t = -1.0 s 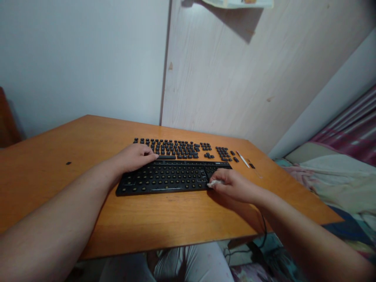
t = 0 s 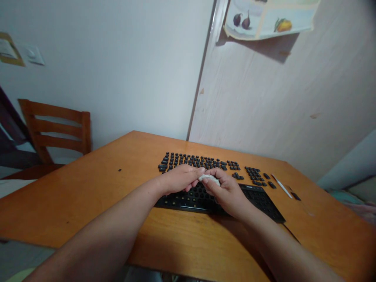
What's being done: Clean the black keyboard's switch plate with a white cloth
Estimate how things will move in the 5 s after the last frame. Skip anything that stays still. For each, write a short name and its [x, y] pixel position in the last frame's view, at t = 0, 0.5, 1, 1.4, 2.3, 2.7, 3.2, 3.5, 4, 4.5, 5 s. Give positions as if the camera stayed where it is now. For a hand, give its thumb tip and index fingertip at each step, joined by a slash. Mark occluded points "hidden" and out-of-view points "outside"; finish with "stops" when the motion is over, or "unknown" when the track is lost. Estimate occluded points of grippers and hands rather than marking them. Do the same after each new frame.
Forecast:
small white cloth: [209, 179] [214, 184] [211, 181] [211, 183] [215, 182] [216, 193] [214, 182] [216, 182] [215, 185] [210, 181] [192, 177]
left hand: [205, 168]/[195, 187] [208, 179]/[202, 187] [205, 166]/[196, 190] [208, 175]/[200, 189] [209, 178]/[205, 179] [206, 176]/[206, 179] [207, 171]/[202, 187] [208, 176]/[203, 185] [205, 175]/[196, 184] [182, 157]/[176, 169] [178, 156]/[172, 168]
right hand: [206, 180]/[205, 181] [206, 182]/[209, 188] [206, 183]/[206, 184] [205, 184]/[204, 184] [209, 178]/[208, 182] [209, 177]/[210, 183] [207, 181]/[205, 182] [208, 178]/[206, 180] [210, 178]/[211, 181] [205, 181]/[207, 184] [188, 179]/[190, 182]

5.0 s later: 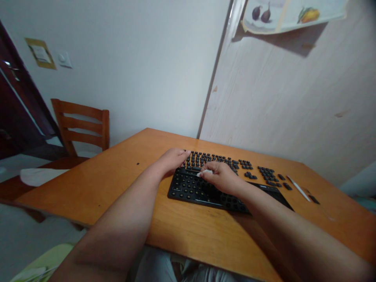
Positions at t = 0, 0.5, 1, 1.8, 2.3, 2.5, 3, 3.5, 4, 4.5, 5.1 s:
small white cloth: [205, 172] [189, 167] [183, 171] [182, 175] [182, 176] [188, 177] [201, 180] [212, 181] [193, 176] [180, 177] [180, 180]
right hand: [202, 175]/[203, 177] [189, 169]/[189, 170] [186, 172]/[185, 173] [184, 176]/[184, 175] [185, 177]/[183, 178] [191, 178]/[188, 179] [204, 181]/[201, 181] [215, 182]/[212, 182] [193, 179]/[192, 177] [183, 179]/[181, 179] [183, 181]/[181, 182]

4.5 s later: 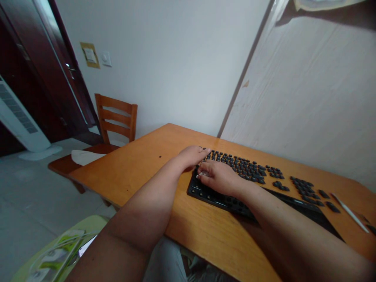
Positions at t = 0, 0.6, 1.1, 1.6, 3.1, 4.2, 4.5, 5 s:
small white cloth: [201, 175] [200, 177] [213, 182] [220, 184] [234, 189] [241, 192] [246, 193] [254, 188]
left hand: [212, 150]/[203, 162] [212, 150]/[203, 162] [212, 150]/[203, 163] [214, 153]/[203, 163] [208, 154]/[200, 162] [205, 153]/[197, 162] stops
right hand: [203, 177]/[202, 177] [203, 179]/[201, 179] [215, 184]/[213, 183] [222, 186]/[220, 185] [238, 190]/[235, 190] [246, 195]/[242, 194] [251, 196]/[247, 196] [254, 190]/[253, 191]

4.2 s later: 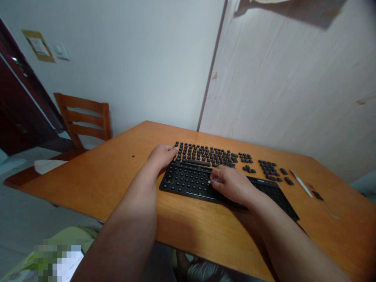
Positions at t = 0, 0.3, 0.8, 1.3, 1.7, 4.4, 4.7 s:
small white cloth: [211, 181] [216, 181] [222, 176] [219, 180] [225, 181] [240, 183] [239, 178]
right hand: [216, 183]/[213, 183] [220, 183]/[217, 183] [222, 178]/[222, 178] [222, 183]/[220, 184] [228, 185]/[226, 185] [241, 187]/[239, 186] [237, 182]/[237, 182]

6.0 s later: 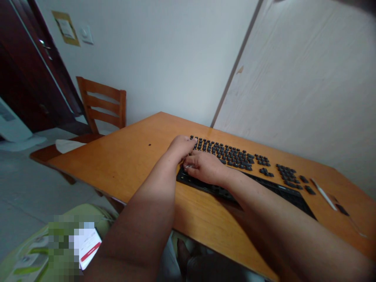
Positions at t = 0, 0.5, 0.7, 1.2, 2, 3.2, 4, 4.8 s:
small white cloth: [187, 168] [196, 172] [199, 173] [199, 173] [210, 181] [236, 191] [249, 196] [258, 200]
right hand: [188, 169]/[186, 170] [196, 174]/[195, 175] [200, 175]/[199, 175] [199, 177]/[198, 176] [215, 185]/[212, 186] [242, 194]/[238, 195] [257, 200]/[252, 199] [268, 205]/[262, 203]

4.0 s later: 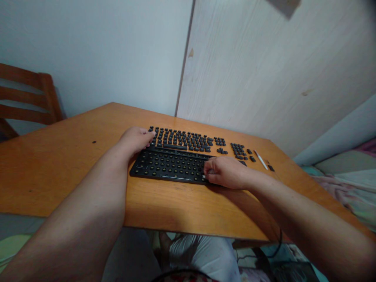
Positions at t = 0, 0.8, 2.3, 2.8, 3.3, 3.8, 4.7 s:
small white cloth: [206, 175] [213, 177] [218, 176] [217, 179] [216, 173] [164, 167] [165, 165]
right hand: [211, 177]/[209, 178] [220, 179]/[217, 179] [222, 178]/[220, 178] [223, 181]/[220, 182] [216, 178]/[217, 179] [165, 170]/[165, 171] [167, 167]/[166, 168]

